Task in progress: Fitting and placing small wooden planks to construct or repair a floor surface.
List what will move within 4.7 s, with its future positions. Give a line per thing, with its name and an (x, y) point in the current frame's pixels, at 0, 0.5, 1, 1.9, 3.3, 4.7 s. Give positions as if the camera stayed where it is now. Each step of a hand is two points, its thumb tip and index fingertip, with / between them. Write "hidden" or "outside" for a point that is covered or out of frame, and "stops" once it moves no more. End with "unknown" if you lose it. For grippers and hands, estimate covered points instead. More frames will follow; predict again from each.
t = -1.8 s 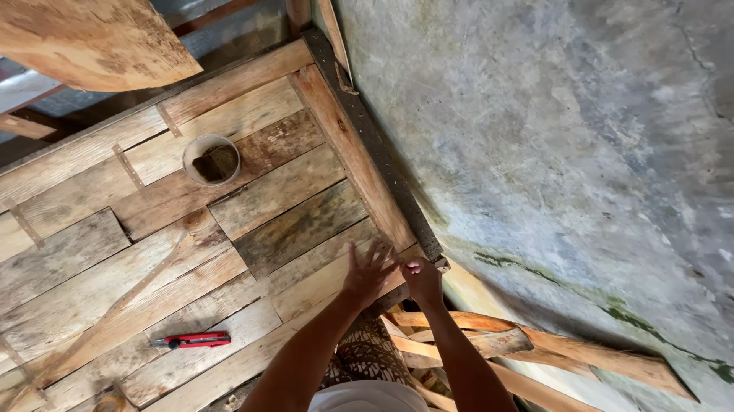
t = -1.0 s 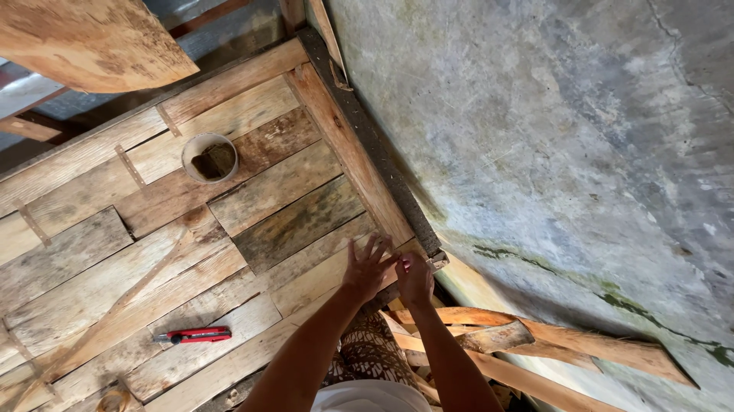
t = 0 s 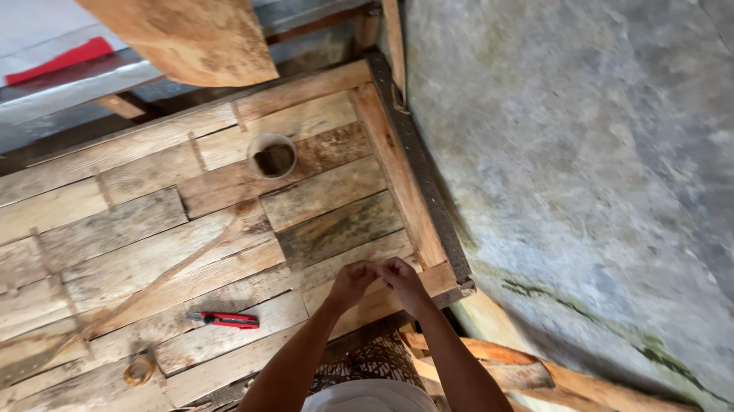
clear plastic cup with brown sponge: (272, 157) (272, 157) (287, 168) (351, 225) stops
short piece of brown paper tape: (374, 267) (290, 245) (288, 245) (345, 270) hidden hidden
left hand: (376, 271)/(379, 272) (291, 249)/(282, 244) (281, 251)/(280, 244) (342, 276)/(343, 273) (397, 260)/(403, 231) (387, 268)/(389, 242)
right hand: (381, 267)/(384, 271) (284, 178)/(290, 174) (296, 179)/(301, 171) (340, 241)/(354, 222) (414, 268)/(414, 241) (369, 236)/(363, 219)

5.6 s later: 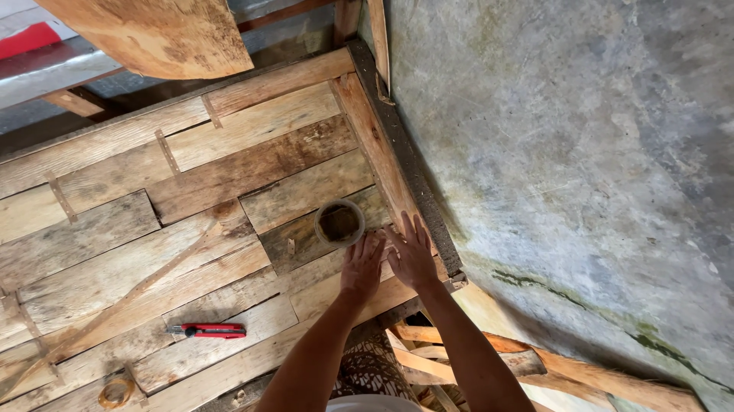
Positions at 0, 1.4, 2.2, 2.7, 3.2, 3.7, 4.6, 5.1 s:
left hand: (380, 263)/(381, 236) (378, 264)/(384, 237) (379, 264)/(383, 237) (379, 264)/(384, 236) (393, 275)/(402, 249) (380, 280)/(391, 258) stops
right hand: (391, 250)/(386, 226) (414, 266)/(402, 238) (404, 266)/(401, 237) (408, 261)/(407, 230) (433, 251)/(438, 235) (410, 230)/(406, 221) (404, 247)/(420, 235) (405, 251)/(422, 237)

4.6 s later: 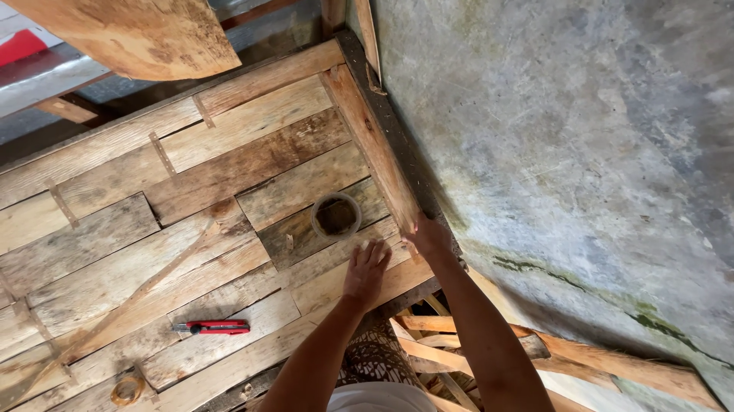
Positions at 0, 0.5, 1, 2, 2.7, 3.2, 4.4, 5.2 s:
left hand: (378, 272)/(388, 250) (376, 272)/(388, 251) (377, 271)/(389, 251) (378, 272)/(390, 251) (377, 270)/(387, 252) (372, 272)/(386, 251) (359, 270)/(358, 260) (288, 247)/(289, 248)
right hand: (401, 240)/(417, 227) (402, 243)/(419, 229) (417, 257)/(432, 235) (418, 266)/(428, 242) (397, 232)/(412, 211) (387, 226)/(409, 214) (381, 234)/(387, 233) (344, 270)/(347, 267)

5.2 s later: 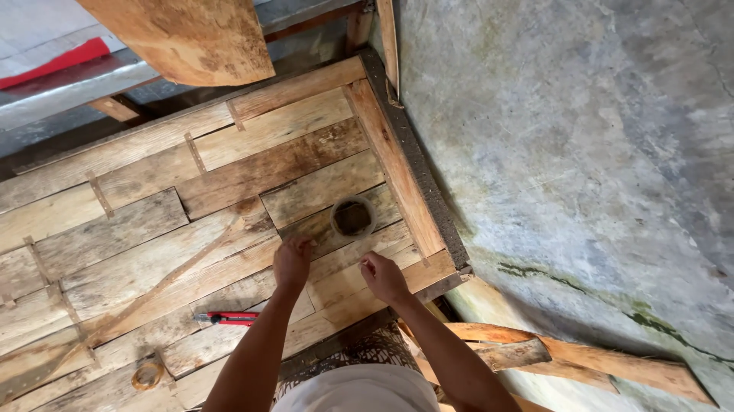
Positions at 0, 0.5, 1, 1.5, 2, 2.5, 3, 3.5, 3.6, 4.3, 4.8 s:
small scrap of brown paper tape: (307, 243) (347, 242) (341, 225) hidden hidden hidden hidden (435, 260) stops
left hand: (309, 242)/(309, 243) (342, 242)/(342, 242) (331, 235)/(329, 222) (333, 244)/(337, 220) (335, 236)/(334, 220) (334, 238)/(335, 220) (341, 241)/(343, 221) (397, 270)/(407, 251) (403, 277)/(413, 256) (409, 277)/(428, 255) (410, 276)/(429, 254)
right hand: (359, 266)/(362, 264) (352, 244)/(352, 242) (348, 224)/(357, 219) (344, 222)/(351, 211) (344, 221)/(351, 213) (344, 221)/(351, 213) (348, 219)/(356, 215) (436, 256)/(446, 264) (439, 260)/(448, 269) (436, 262)/(444, 271) (439, 265)/(444, 264)

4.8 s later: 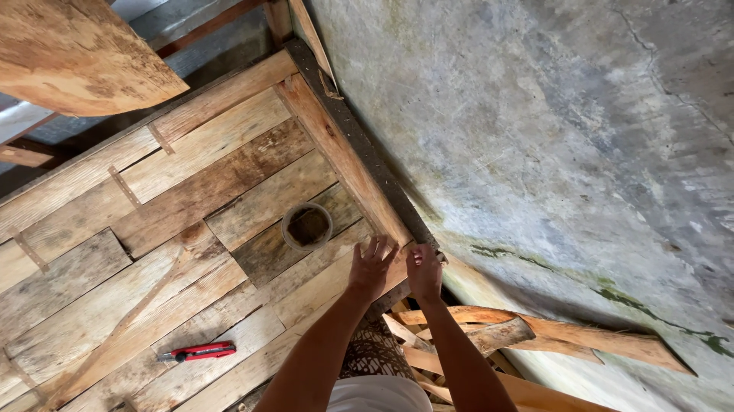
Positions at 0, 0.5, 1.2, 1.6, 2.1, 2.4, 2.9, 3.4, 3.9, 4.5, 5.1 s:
left hand: (381, 270)/(397, 243) (386, 269)/(395, 242) (357, 271)/(360, 249) (356, 274)/(359, 249) (357, 278)/(358, 249) (358, 278)/(359, 248) (358, 278)/(359, 248) (359, 278)/(361, 248) (354, 281)/(358, 249) (360, 274)/(355, 245) (314, 261)/(311, 263)
right hand: (408, 254)/(413, 251) (411, 272)/(411, 242) (414, 271)/(403, 241) (405, 250)/(427, 241) (398, 247)/(426, 235) (397, 245)/(427, 235) (403, 252)/(428, 234) (399, 249)/(428, 235) (391, 239)/(420, 224) (383, 243)/(417, 217) (347, 213)/(351, 217)

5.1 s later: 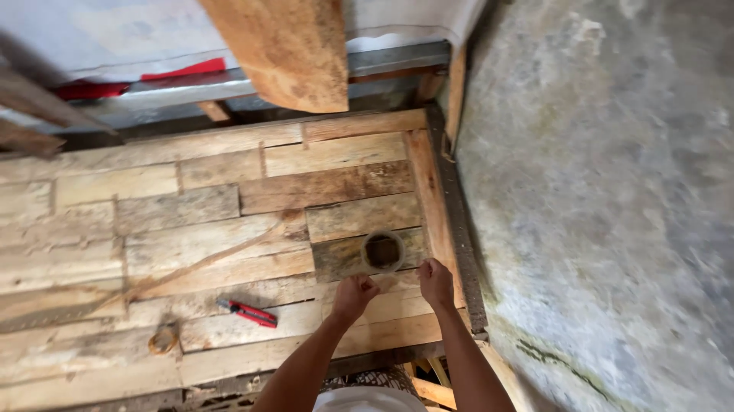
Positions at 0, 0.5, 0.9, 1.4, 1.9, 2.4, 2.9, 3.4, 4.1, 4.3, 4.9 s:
clear plastic cup with brown sponge: (382, 252) (381, 254) (364, 248) (314, 257) (327, 254) (351, 249) (335, 255) stops
long strip of brown paper tape: (166, 276) (166, 276) (166, 276) (166, 276) (182, 280) (173, 283) (222, 287) (227, 291) (203, 294) (197, 293) hidden
left hand: (377, 288)/(373, 289) (325, 275)/(324, 277) (254, 272)/(250, 266) (218, 266)/(205, 247) (212, 260)/(210, 256) (213, 260)/(214, 259) (253, 269)/(250, 265) (249, 287)/(244, 279) (221, 282)/(223, 279) (215, 279)/(219, 276) (220, 264)/(203, 239)
right hand: (420, 261)/(420, 266) (396, 253)/(401, 247) (380, 249)/(379, 255) (324, 261)/(328, 252) (337, 264)/(339, 259) (359, 259)/(360, 255) (334, 256)/(341, 245) (249, 285)/(254, 281) (236, 276)/(243, 281) (239, 271)/(242, 278) (258, 263)/(265, 248)

